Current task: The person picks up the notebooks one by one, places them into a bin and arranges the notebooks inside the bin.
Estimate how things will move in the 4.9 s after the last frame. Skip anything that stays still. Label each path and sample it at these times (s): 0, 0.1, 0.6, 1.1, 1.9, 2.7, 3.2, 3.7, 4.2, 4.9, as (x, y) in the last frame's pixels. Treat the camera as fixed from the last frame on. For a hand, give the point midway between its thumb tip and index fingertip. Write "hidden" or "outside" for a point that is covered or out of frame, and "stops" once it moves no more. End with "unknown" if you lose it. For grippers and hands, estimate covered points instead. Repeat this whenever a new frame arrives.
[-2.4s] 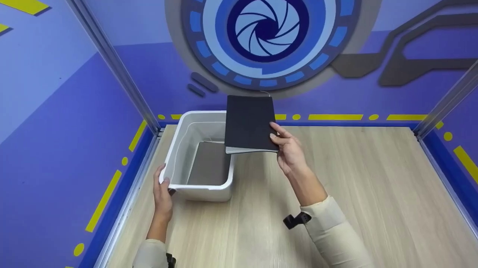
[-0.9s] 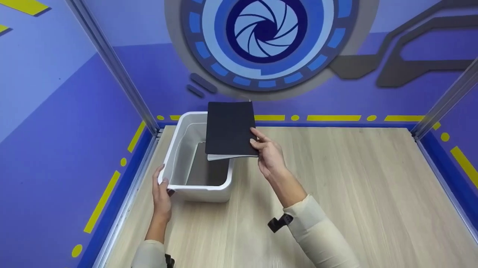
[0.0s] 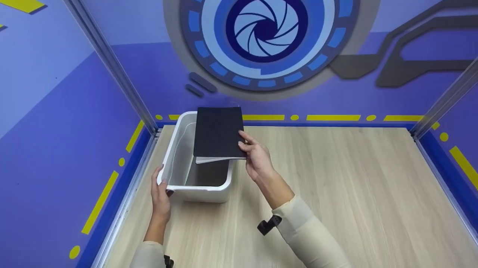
black notebook: (220, 133) (218, 134) (209, 136) (207, 138) (203, 135) stops
right hand: (242, 140) (241, 140) (232, 143) (229, 144) (224, 141) stops

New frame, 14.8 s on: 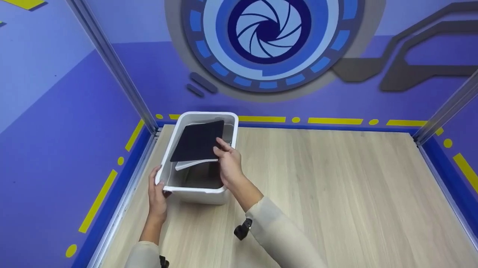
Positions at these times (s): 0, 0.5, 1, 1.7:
black notebook: (198, 141) (198, 143) (208, 159) (208, 159)
right hand: (218, 145) (217, 146) (216, 156) (258, 144)

